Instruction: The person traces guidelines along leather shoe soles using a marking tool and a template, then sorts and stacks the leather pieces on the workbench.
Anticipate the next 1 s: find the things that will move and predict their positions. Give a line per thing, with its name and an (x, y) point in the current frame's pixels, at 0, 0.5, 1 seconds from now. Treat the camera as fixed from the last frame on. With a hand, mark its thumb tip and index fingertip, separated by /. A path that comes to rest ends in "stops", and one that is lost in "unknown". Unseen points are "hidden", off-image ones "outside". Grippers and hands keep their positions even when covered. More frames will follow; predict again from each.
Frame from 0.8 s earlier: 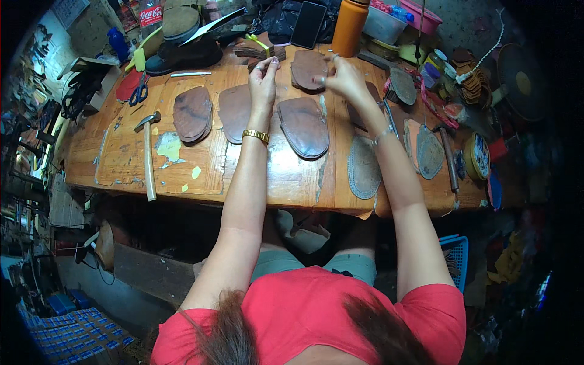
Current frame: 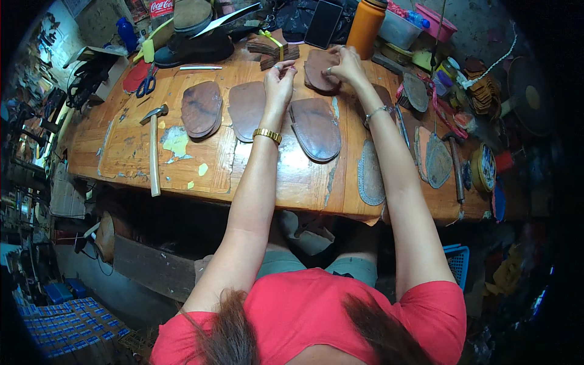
right hand: (323, 71)/(331, 50) (322, 89)/(322, 70) (326, 76)/(328, 68)

